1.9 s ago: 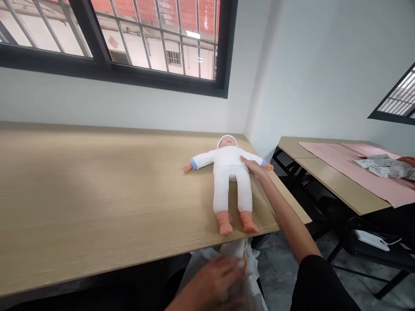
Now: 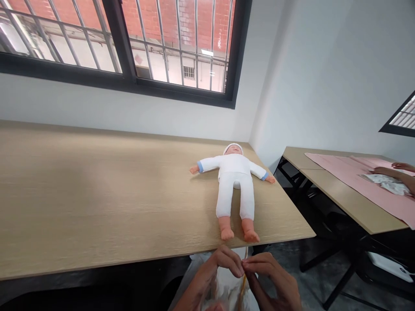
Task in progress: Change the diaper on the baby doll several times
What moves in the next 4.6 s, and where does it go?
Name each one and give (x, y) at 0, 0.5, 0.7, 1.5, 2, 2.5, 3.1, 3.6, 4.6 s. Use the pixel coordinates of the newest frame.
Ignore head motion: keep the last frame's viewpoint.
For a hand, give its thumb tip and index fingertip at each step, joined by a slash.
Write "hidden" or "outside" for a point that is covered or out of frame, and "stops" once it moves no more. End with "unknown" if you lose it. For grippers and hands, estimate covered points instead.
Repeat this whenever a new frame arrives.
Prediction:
left hand: outside/(241, 281) outside/(249, 290) (241, 295)/(252, 288) outside/(248, 287) outside/(255, 290) (250, 310)/(259, 291) outside/(252, 284) outside/(255, 287) outside/(259, 281)
right hand: (250, 273)/(246, 271) (258, 267)/(268, 278) (258, 268)/(270, 280) (258, 268)/(271, 281) (258, 269)/(270, 286) (257, 266)/(269, 281) (256, 267)/(263, 283) (255, 269)/(263, 286) (258, 262)/(262, 284)

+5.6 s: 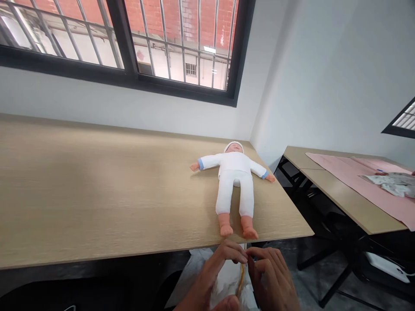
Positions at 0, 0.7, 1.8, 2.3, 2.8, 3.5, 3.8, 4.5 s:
left hand: (236, 307)/(246, 267) (237, 274)/(237, 245) (237, 271)/(236, 246) (228, 267)/(231, 248) (230, 268)/(231, 251) (232, 260)/(232, 246) (225, 252)/(227, 245) (230, 260)/(232, 249)
right hand: (253, 262)/(254, 277) (245, 267)/(236, 274) (241, 268)/(233, 274) (243, 267)/(238, 278) (238, 271)/(235, 279) (238, 267)/(231, 270) (241, 268)/(235, 277) (246, 263)/(239, 275)

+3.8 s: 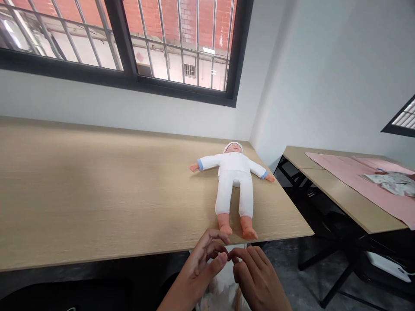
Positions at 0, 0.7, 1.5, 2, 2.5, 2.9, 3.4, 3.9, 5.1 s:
left hand: (224, 252)/(226, 245) (229, 260)/(231, 249) (219, 264)/(230, 251) (222, 269)/(233, 252) (215, 274)/(231, 254) (222, 302)/(239, 260) outside/(236, 265) outside/(240, 262) outside/(240, 265)
right hand: (240, 268)/(235, 277) (245, 263)/(238, 275) (241, 259)/(242, 272) (242, 254)/(240, 257) (247, 263)/(252, 276) (249, 259)/(248, 262) (251, 263)/(255, 275) (253, 264)/(259, 285) (251, 268)/(256, 287)

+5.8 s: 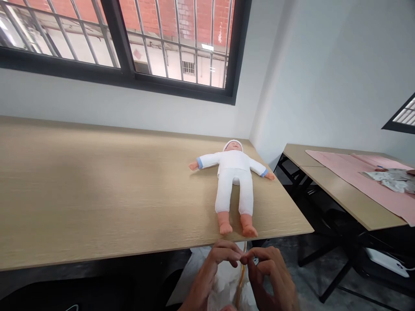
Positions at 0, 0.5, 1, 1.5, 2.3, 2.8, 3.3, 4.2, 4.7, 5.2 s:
left hand: outside/(240, 263) (222, 310)/(239, 261) outside/(238, 264) (221, 309)/(240, 260) outside/(241, 260) outside/(243, 258) (238, 283)/(240, 252) (203, 231)/(204, 229) (206, 230)/(189, 224) (208, 240)/(199, 226)
right hand: (254, 264)/(256, 283) (254, 267)/(257, 284) (258, 266)/(259, 288) (255, 264)/(260, 286) (255, 269)/(251, 282) (259, 270)/(250, 277) (246, 278)/(240, 279) (243, 248)/(241, 252) (234, 268)/(234, 263) unknown

